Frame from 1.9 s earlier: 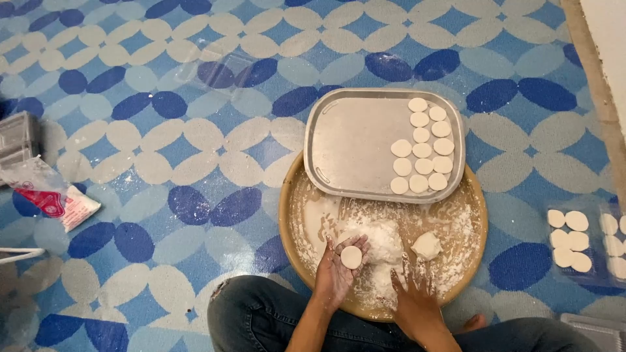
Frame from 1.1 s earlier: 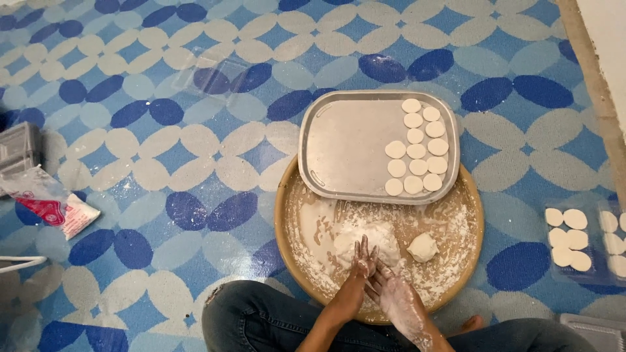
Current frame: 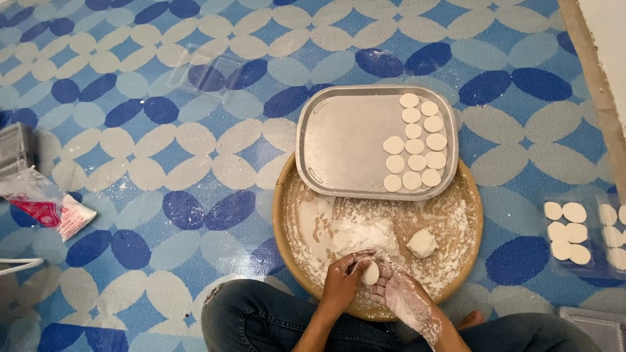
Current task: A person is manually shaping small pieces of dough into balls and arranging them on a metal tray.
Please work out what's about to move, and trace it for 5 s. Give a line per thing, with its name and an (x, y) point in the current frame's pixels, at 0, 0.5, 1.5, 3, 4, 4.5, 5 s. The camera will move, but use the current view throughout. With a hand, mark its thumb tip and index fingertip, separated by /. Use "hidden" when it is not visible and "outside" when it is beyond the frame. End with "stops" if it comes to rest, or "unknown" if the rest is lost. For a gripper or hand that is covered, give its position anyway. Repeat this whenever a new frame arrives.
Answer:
flat round dough disc: (370, 273) (374, 261) (361, 253) (345, 273) (348, 276) (349, 278) (341, 279)
left hand: (367, 264)/(372, 256) (359, 258)/(362, 249) (336, 245)/(354, 244) (318, 248)/(356, 233) (349, 255)/(357, 241) (341, 247)/(363, 241) (314, 252)/(353, 236)
right hand: (395, 268)/(368, 266) (382, 279)/(383, 257) (401, 308)/(399, 277) (347, 315)/(353, 288) (362, 285)/(357, 269) (363, 285)/(361, 266) (343, 305)/(343, 285)

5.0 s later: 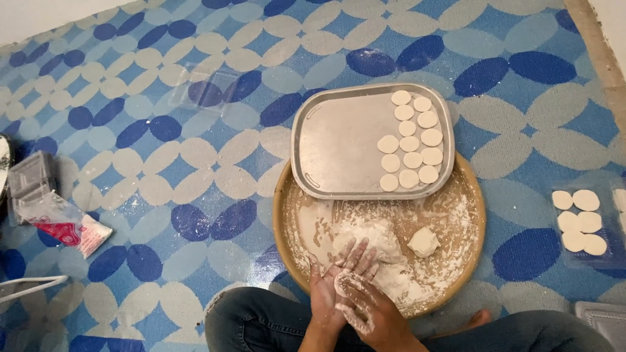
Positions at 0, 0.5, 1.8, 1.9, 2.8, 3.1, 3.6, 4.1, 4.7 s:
flat round dough disc: (342, 285) (347, 279) (345, 273) (346, 270) (389, 259) (385, 230) (399, 160) (390, 139) (394, 128)
left hand: (314, 259)/(353, 240) (314, 255)/(354, 239) (304, 244)/(345, 223) (307, 241)/(344, 221) (380, 261)/(377, 257) (373, 231)/(373, 232) (391, 160)/(391, 158) (384, 133)/(386, 132) (384, 135)/(391, 115)
right hand: (346, 311)/(344, 291) (342, 313)/(343, 276) (359, 311)/(352, 281) (378, 296)/(375, 257) (396, 261)/(400, 245) (393, 236)/(408, 211) (415, 167)/(417, 152) (408, 138)/(405, 135) (413, 135)/(403, 114)

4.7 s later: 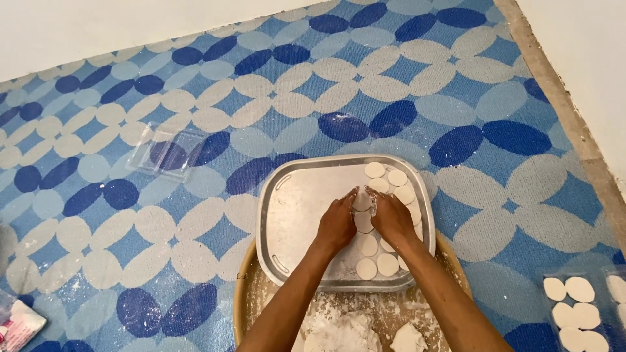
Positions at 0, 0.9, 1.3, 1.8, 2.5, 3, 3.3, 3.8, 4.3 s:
fist-sized dough lump: (408, 339) (417, 345) outside outside outside outside (444, 341) outside outside
left hand: (349, 215)/(357, 192) (336, 298)/(326, 266) outside/(332, 335) outside outside outside outside outside outside
right hand: (381, 216)/(369, 191) (436, 350)/(422, 324) (447, 351)/(433, 340) outside (411, 349)/(417, 335) (423, 342)/(429, 330) (435, 337)/(448, 317) outside outside

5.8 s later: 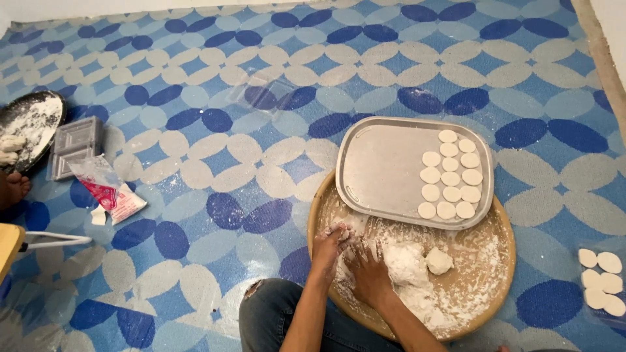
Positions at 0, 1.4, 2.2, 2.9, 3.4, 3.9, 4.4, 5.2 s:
small dough piece: (342, 233) (348, 239) (393, 269) (391, 271) (392, 269) (392, 270) (392, 270) (396, 273)
left hand: (341, 229)/(346, 227) (348, 235)/(349, 234) (370, 250)/(390, 261) (386, 270)/(390, 262) (386, 271)/(389, 261) (385, 266)/(389, 264) (384, 266)/(390, 265) (396, 277)/(396, 268)
right hand: (354, 284)/(348, 258) (373, 295)/(346, 281) (403, 301)/(397, 266) (416, 296)/(419, 266) (437, 281)/(459, 265) (438, 282)/(454, 267) (441, 279)/(454, 275) (418, 297)/(401, 274)

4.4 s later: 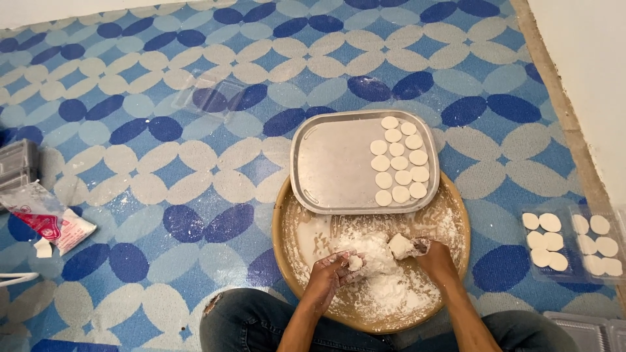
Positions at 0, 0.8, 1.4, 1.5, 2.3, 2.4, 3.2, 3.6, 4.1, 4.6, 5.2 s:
small dough piece: (354, 262) (360, 264) (361, 267) (359, 268) (358, 267) (358, 269) (358, 270) (369, 280) (362, 274) (366, 270) (357, 273)
left hand: (346, 260)/(352, 257) (359, 268)/(359, 259) (365, 273)/(360, 258) (358, 274)/(356, 256) (349, 272)/(354, 246) (352, 269)/(353, 250) (357, 273)/(352, 247) (361, 275)/(366, 252) (368, 277)/(368, 251) (357, 278)/(370, 261) (368, 285)/(369, 277)
right hand: (403, 263)/(415, 257) (382, 284)/(365, 264) (371, 284)/(366, 268) (368, 286)/(371, 252) (375, 285)/(364, 267) (369, 283)/(361, 264) (377, 288)/(369, 267) (373, 294)/(372, 271) (370, 290)/(363, 265) (375, 295)/(375, 269) (387, 293)/(363, 271)

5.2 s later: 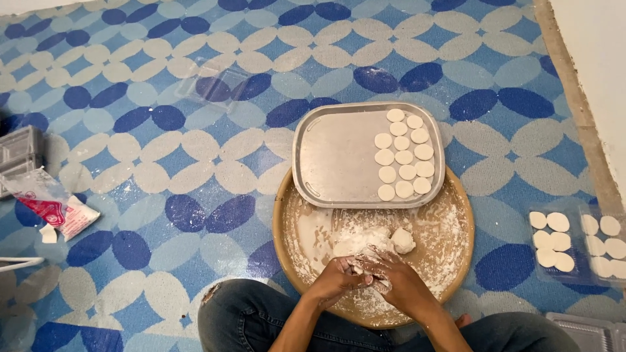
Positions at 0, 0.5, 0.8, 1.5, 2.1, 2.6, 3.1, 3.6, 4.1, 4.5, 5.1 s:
small dough piece: (358, 267) (363, 268) (363, 265) (368, 268) (371, 265) (366, 261) (371, 255) (362, 256) (378, 263) (380, 270) (362, 261)
left hand: (368, 280)/(369, 271) (357, 275)/(368, 255) (360, 270)/(363, 259) (363, 272)/(362, 243) (365, 272)/(366, 249) (366, 270)/(360, 241) (362, 271)/(366, 253) (354, 255)/(362, 244) (373, 274)/(373, 257) (373, 284)/(380, 264) (363, 268)/(369, 255)
right hand: (387, 288)/(364, 265) (378, 284)/(371, 259) (378, 281)/(370, 262) (373, 278)/(373, 264) (380, 276)/(375, 265) (384, 275)/(382, 261) (394, 253)/(379, 243) (406, 259)/(391, 251) (404, 262)/(387, 259) (398, 266)/(387, 266) (398, 264)/(387, 268)

